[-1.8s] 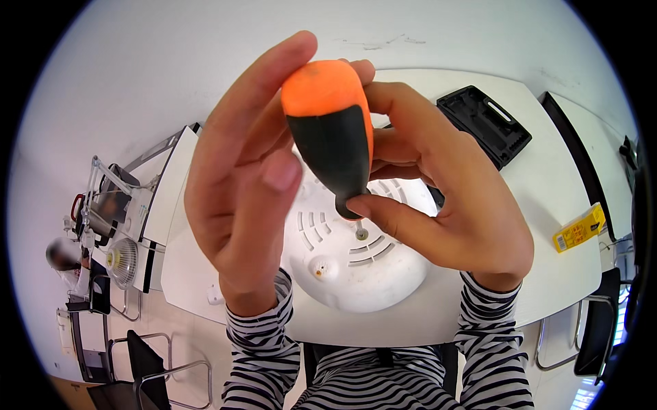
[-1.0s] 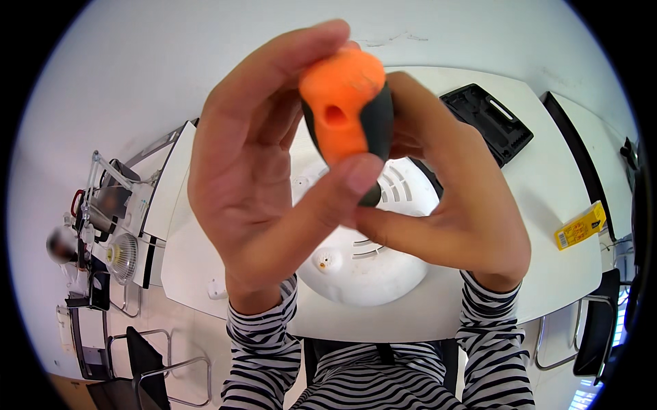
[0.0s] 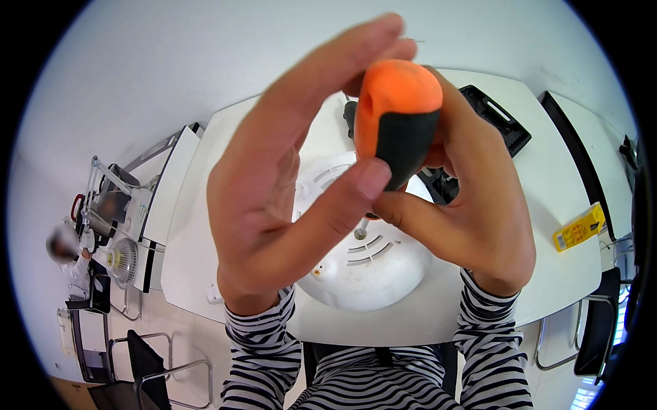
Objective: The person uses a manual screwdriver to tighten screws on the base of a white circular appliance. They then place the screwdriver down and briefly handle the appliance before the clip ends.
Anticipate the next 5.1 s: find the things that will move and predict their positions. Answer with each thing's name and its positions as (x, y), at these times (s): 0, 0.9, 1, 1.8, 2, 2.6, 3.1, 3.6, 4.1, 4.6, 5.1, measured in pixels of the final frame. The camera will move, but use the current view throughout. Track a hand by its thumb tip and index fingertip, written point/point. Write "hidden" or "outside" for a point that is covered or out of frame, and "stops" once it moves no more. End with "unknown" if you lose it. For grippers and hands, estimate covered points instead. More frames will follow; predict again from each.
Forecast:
orange and black screwdriver: (393, 133) (335, 143) (347, 134) (323, 151) (317, 150) (336, 154) (390, 147) (441, 124) (481, 115) (515, 97) (395, 97)
small metal screw: hidden hidden hidden hidden hidden hidden hidden (363, 235) (366, 224) (290, 196) (266, 218)
left hand: (343, 172)/(272, 26) (295, 155)/(255, 17) (349, 147)/(267, 9) (284, 229)/(230, 57) (311, 191)/(277, 55) (249, 180)/(207, 54) (341, 196)/(300, 80) (359, 232)/(363, 201) (362, 235)/(361, 228) (295, 205)/(286, 202) (263, 223)/(260, 223)
right hand: (366, 202)/(361, 89) (349, 206)/(353, 76) (357, 182)/(360, 55) (355, 197)/(351, 67) (355, 196)/(342, 66) (356, 202)/(357, 60) (377, 190)/(394, 54) (427, 166)/(454, 45) (483, 122)/(522, 34) (514, 101)/(555, 37) (382, 110)/outside

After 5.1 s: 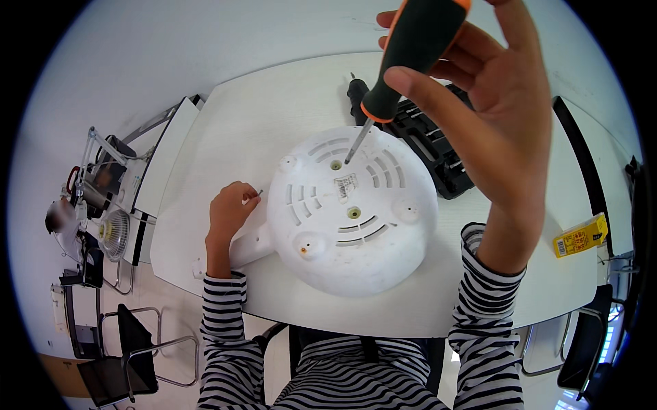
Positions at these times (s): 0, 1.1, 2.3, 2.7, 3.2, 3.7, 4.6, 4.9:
orange and black screwdriver: (406, 59) (373, 66) (369, 65) (351, 68) (340, 67) (345, 64) (364, 79) (370, 45)
left hand: (256, 198)/(253, 198) (249, 204)/(246, 198) (364, 42)/outside (363, 30)/outside (368, 23)/outside (367, 28)/outside (389, 54)/outside (386, 57)/(324, 17)
right hand: (390, 71)/outside (363, 84)/outside (350, 89)/outside (349, 93)/outside (320, 103)/outside (339, 103)/outside (331, 103)/(367, 0) (371, 108)/(382, 37)

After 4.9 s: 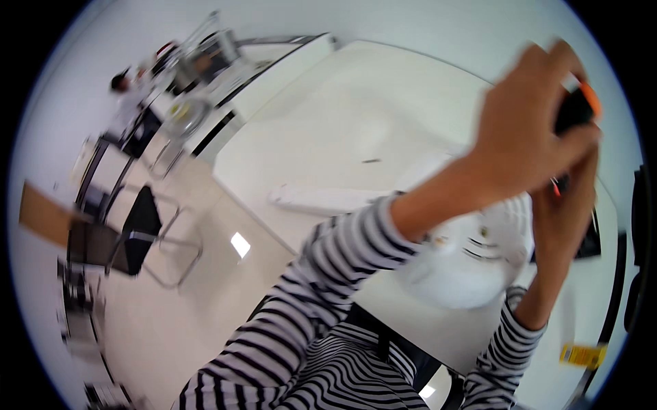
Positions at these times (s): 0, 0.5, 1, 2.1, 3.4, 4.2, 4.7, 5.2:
orange and black screwdriver: (573, 123) (571, 105) (560, 113) (541, 107) (535, 104) (557, 128) (548, 111) (534, 118)
left hand: (585, 146)/(572, 90) (583, 128)/(582, 117) (603, 123)/(591, 107) (589, 90)/(572, 55) (566, 82)/(539, 47) (592, 130)/(580, 69) (590, 151)/(571, 69) (567, 89)/(559, 87)
right hand: (535, 158)/(575, 119) (535, 158)/(566, 118) (517, 147)/(549, 109) (521, 137)/(536, 106) (506, 152)/(524, 100) (527, 145)/(544, 106) (512, 149)/(533, 120) (509, 156)/(529, 113)

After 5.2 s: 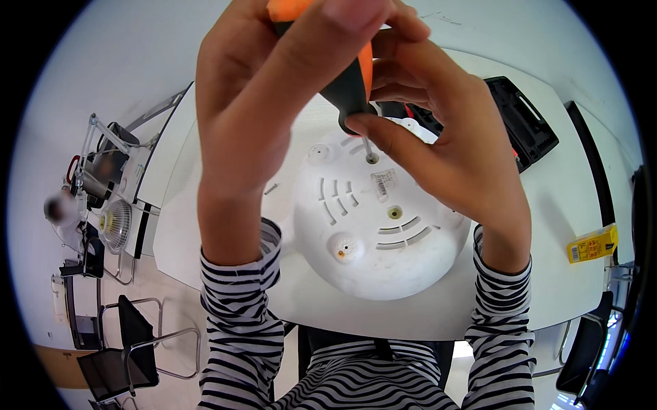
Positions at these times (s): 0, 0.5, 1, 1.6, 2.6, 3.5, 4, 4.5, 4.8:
orange and black screwdriver: (344, 67) (373, 58) (334, 29) (353, 59) (347, 56) (388, 62) (403, 60) (367, 61) (411, 32)
right hand: (353, 129)/(351, 61) (362, 106)/(357, 40) (370, 96)/(378, 17) (351, 115)/(345, 53) (357, 115)/(355, 63) (363, 122)/(368, 65) (376, 108)/(378, 55) (372, 92)/(369, 44) (375, 110)/(378, 66)

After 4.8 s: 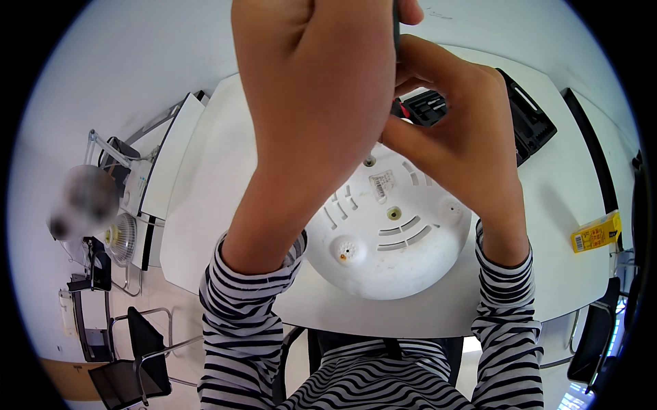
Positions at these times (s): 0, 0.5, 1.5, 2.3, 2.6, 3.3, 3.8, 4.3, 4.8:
orange and black screwdriver: (395, 36) (364, 59) (381, 64) (375, 56) (397, 64) (385, 61) (372, 59) (361, 62) (374, 48)
right hand: (367, 115)/(367, 71) (358, 114)/(363, 77) (367, 122)/(366, 84) (377, 115)/(359, 63) (379, 104)/(365, 44) (386, 103)/(375, 41) (377, 103)/(366, 45) (370, 124)/(357, 37) (374, 133)/(374, 69)

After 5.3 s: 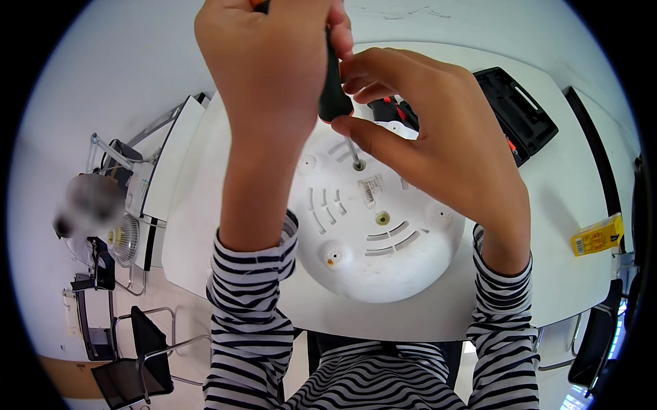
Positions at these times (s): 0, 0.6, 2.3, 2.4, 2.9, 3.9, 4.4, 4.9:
orange and black screwdriver: (331, 70) (342, 59) (365, 53) (297, 62) (377, 47) (352, 54) (347, 59) (322, 61)
right hand: (353, 126)/(350, 76) (350, 120)/(346, 79) (363, 121)/(360, 66) (354, 114)/(349, 51) outside/(367, 6) outside/(290, 12) outside/(304, 32) outside/(300, 43)

